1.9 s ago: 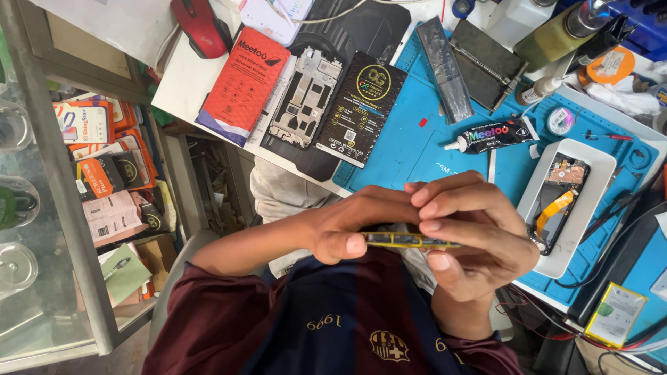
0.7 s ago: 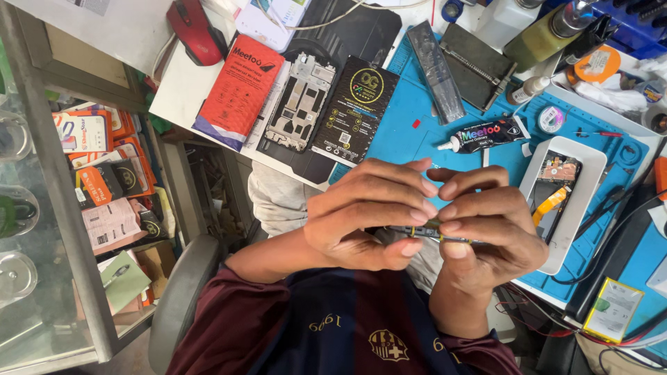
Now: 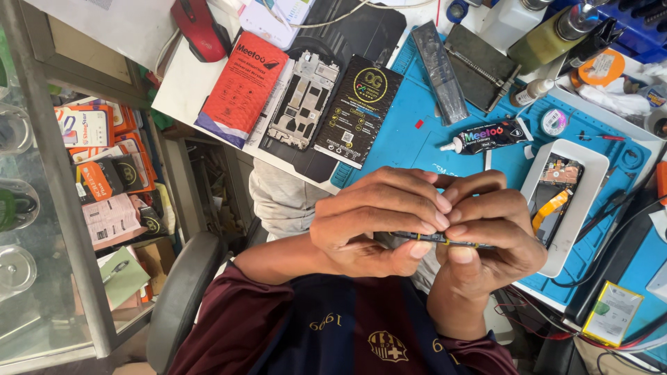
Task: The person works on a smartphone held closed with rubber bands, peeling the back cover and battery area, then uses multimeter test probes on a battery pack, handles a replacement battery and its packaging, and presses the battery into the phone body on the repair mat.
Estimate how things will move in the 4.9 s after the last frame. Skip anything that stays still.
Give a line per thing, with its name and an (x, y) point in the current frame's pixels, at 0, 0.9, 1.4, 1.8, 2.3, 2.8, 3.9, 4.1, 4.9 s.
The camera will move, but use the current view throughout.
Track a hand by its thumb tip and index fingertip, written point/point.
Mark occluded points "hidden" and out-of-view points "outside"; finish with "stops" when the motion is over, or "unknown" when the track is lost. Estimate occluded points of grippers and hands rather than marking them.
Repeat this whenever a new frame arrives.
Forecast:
smartphone wrapped in yellow rubber bands: (440, 241) (470, 172) (498, 134) (487, 139) (497, 147) (515, 154) (506, 160) (502, 160) (485, 163)
left hand: (430, 245)/(427, 224) (362, 177)/(395, 121) (433, 201)/(413, 139) (430, 201)/(413, 142) (420, 207)/(410, 142) (414, 210)/(406, 142) (400, 208)/(393, 165) (404, 215)/(397, 175) (393, 197)/(376, 189)
right hand: (452, 252)/(453, 227) (576, 150)/(548, 131) (580, 111)/(555, 83) (559, 112)/(534, 87) (589, 128)/(563, 104) (621, 156)/(598, 131) (619, 163)/(597, 122) (611, 146)/(587, 112) (580, 140)/(556, 115)

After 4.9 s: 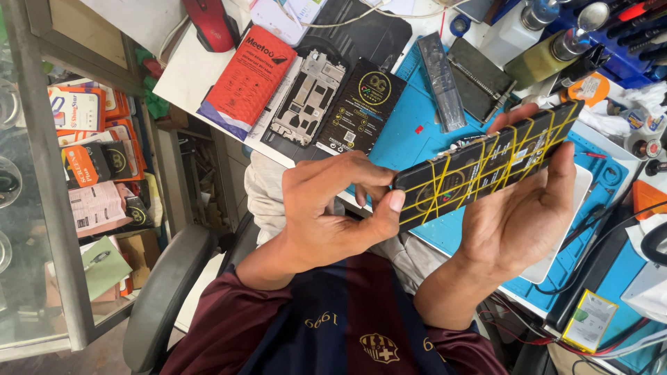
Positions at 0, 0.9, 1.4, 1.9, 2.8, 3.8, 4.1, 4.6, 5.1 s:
smartphone wrapped in yellow rubber bands: (486, 167) (508, 181) (517, 185) (516, 182) (462, 179) (432, 172) (429, 168) (414, 180) (434, 185)
left hand: (400, 192)/(384, 183) (410, 221)/(405, 201) (401, 198)/(392, 192) (405, 188)/(401, 174) (405, 184)/(402, 156) (399, 176)/(392, 170) (390, 170)/(387, 163) (398, 148)/(399, 130) (409, 173)/(405, 152)
right hand: (571, 152)/(551, 128) (594, 175)/(572, 161) (614, 187)/(584, 170) (619, 190)/(582, 170) (562, 169)/(542, 154) (518, 128)/(496, 132) (509, 134)/(492, 135) (463, 185)/(455, 151) (489, 180)/(480, 173)

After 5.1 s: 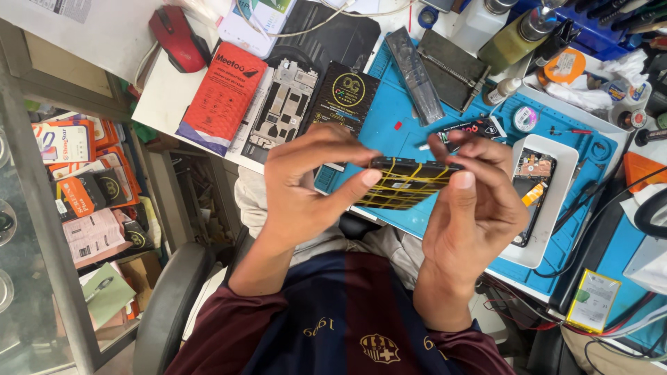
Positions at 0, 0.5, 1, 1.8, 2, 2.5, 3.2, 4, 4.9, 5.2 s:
smartphone wrapped in yellow rubber bands: (409, 181) (427, 190) (416, 163) (409, 178) stops
red alligator clip lead: hidden hidden hidden (530, 322) (528, 321) (530, 322) (529, 321) (530, 323) (510, 316) (497, 320)
left hand: (379, 173)/(371, 152) (418, 158)/(416, 149) (384, 111)/(381, 112) (380, 139)/(373, 131) (438, 228)/(443, 226) (537, 333)/(530, 321) (528, 329)/(527, 320) (532, 333)/(530, 321) (513, 324)/(511, 316) (524, 331)/(526, 321)
right hand: (459, 172)/(451, 166) (491, 210)/(506, 189) outside (543, 339)/(544, 328) (540, 328)/(538, 315) (531, 317)/(532, 311) (531, 315)/(531, 311) (547, 333)/(532, 322) (545, 326)/(530, 318) (572, 333)/(544, 322)

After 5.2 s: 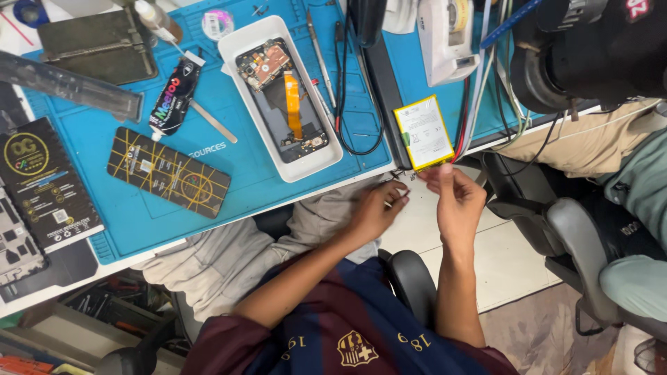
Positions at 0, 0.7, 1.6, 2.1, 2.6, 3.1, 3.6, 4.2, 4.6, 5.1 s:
red alligator clip lead: (392, 202) (389, 202) (335, 198) (358, 187) (386, 191) (398, 196) stops
left hand: (416, 192)/(414, 181) (398, 196)/(405, 186) (340, 206)/(342, 193) (357, 198)/(358, 185) (378, 199)/(381, 194) (389, 206)/(389, 200) (389, 203)/(388, 197) (388, 200)/(388, 193) (389, 207)/(387, 204) (385, 209)/(393, 201)
right hand: (444, 162)/(427, 168) (441, 160)/(435, 169) (366, 203)/(362, 189) (382, 222)/(378, 219) (405, 200)/(402, 190) (413, 196)/(406, 193) (410, 194)/(404, 189) (402, 197)/(402, 193) (404, 200)/(405, 195) (400, 204)/(401, 199)

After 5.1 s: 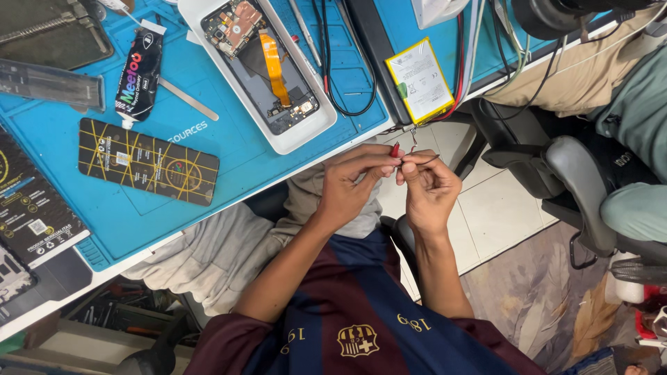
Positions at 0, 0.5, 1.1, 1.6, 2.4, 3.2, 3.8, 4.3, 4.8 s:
yellow-edged phone battery: (420, 80) (420, 80) (420, 80) (429, 70) (41, 229) (25, 235) stops
left hand: (388, 168)/(396, 159) (390, 169)/(398, 155) (385, 208)/(395, 198) outside (14, 241)/outside outside unknown
right hand: (403, 161)/(404, 155) (404, 161)/(404, 150) (457, 142)/(454, 146) (446, 78)/(471, 59) outside unknown

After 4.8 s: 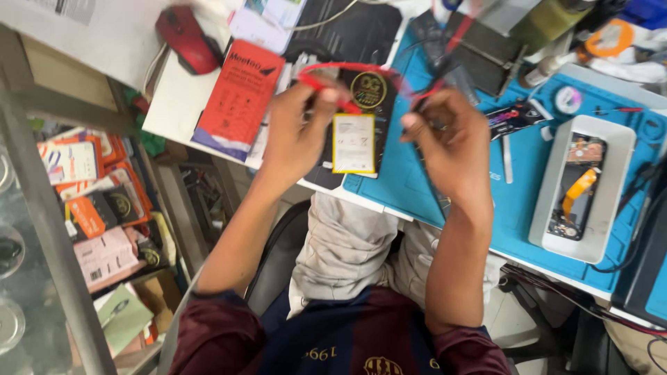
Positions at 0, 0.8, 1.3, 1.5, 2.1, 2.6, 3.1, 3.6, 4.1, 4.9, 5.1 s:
red multimeter probe: (331, 94) (359, 88) stops
left hand: (334, 89)/(341, 96) (364, 85)/(367, 87) stops
right hand: (407, 118)/(418, 110) (395, 98)/(407, 96) (395, 98)/(407, 98) (395, 99)/(406, 97) (392, 97)/(401, 97) stops

